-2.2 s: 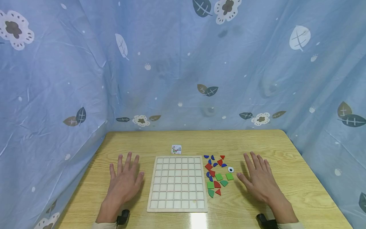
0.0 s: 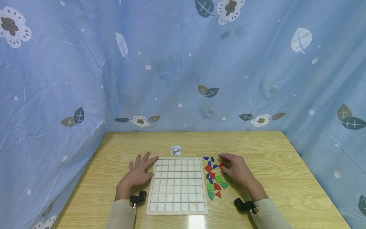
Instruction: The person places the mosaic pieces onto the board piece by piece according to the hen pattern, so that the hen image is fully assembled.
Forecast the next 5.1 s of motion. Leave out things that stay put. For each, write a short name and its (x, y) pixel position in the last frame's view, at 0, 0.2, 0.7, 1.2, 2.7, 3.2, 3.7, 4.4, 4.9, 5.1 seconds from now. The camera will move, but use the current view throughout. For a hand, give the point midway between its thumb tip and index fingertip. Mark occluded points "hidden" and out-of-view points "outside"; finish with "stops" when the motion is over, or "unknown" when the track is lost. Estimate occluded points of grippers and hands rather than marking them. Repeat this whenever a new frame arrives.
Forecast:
red quarter-circle mosaic piece: (221, 165) (221, 165) (222, 164) (222, 165) (180, 164) (166, 165) (165, 168) stops
right hand: (221, 163) (221, 163) (225, 163) (221, 164) (180, 164) (165, 165) (163, 167) (161, 168) (163, 167) (169, 166)

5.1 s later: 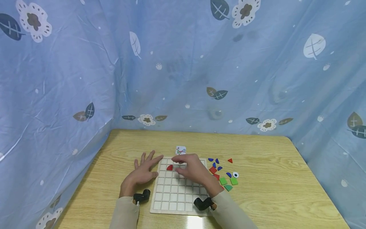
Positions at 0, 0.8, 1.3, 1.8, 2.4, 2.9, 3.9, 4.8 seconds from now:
white round eye piece: (236, 174) (236, 174) (236, 174) (239, 178) (239, 178) (218, 172) (174, 171) (168, 173)
right hand: (175, 166) (233, 172) (238, 172) (240, 176) (240, 176) (219, 172) (173, 171) (166, 173)

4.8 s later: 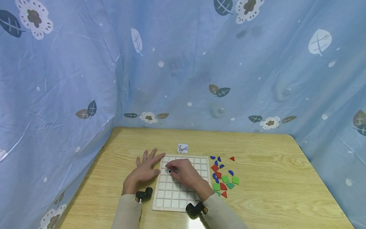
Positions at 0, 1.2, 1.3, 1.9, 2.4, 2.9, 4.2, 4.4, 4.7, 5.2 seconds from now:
red triangle mosaic piece: (233, 159) (233, 159) (233, 159) (233, 159) (233, 158) (225, 160) (167, 170) (165, 171) stops
right hand: (168, 171) (232, 163) (234, 161) (234, 156) (234, 158) (227, 160) (166, 170) (164, 171) (163, 172) (161, 172)

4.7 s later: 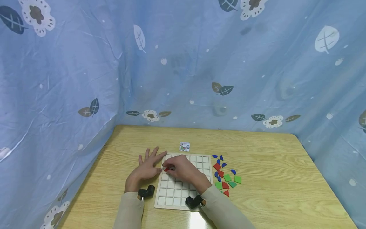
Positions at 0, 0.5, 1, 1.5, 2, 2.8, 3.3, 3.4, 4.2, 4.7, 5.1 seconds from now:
green square mosaic piece: (238, 179) (238, 179) (238, 179) (238, 179) (238, 179) (238, 179) (238, 178) (238, 178) (211, 171) (187, 173) (175, 175)
right hand: (165, 170) (163, 170) (164, 169) (194, 171) (234, 174) (240, 178) (240, 178) (240, 178) (213, 172) (188, 173) (175, 175)

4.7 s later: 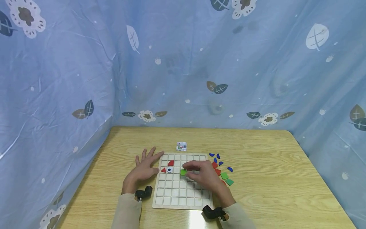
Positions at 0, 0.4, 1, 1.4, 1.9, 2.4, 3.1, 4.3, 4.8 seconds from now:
green square mosaic piece: (184, 172) (172, 175) (169, 176) stops
right hand: (185, 172) (172, 174) (168, 177) (168, 178) (186, 177) (218, 184) (233, 182) (226, 175) (226, 175)

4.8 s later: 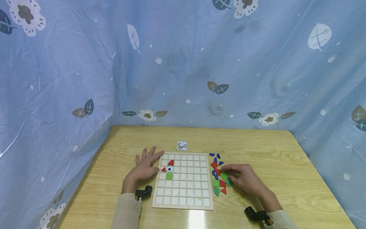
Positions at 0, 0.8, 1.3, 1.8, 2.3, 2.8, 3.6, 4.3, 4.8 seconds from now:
green square mosaic piece: (224, 176) (224, 174) (201, 173) (184, 176) (171, 180) (169, 183) stops
right hand: (226, 175) (225, 174) (204, 173) (186, 175) (172, 180) (168, 184) (168, 184) (196, 187) (222, 190)

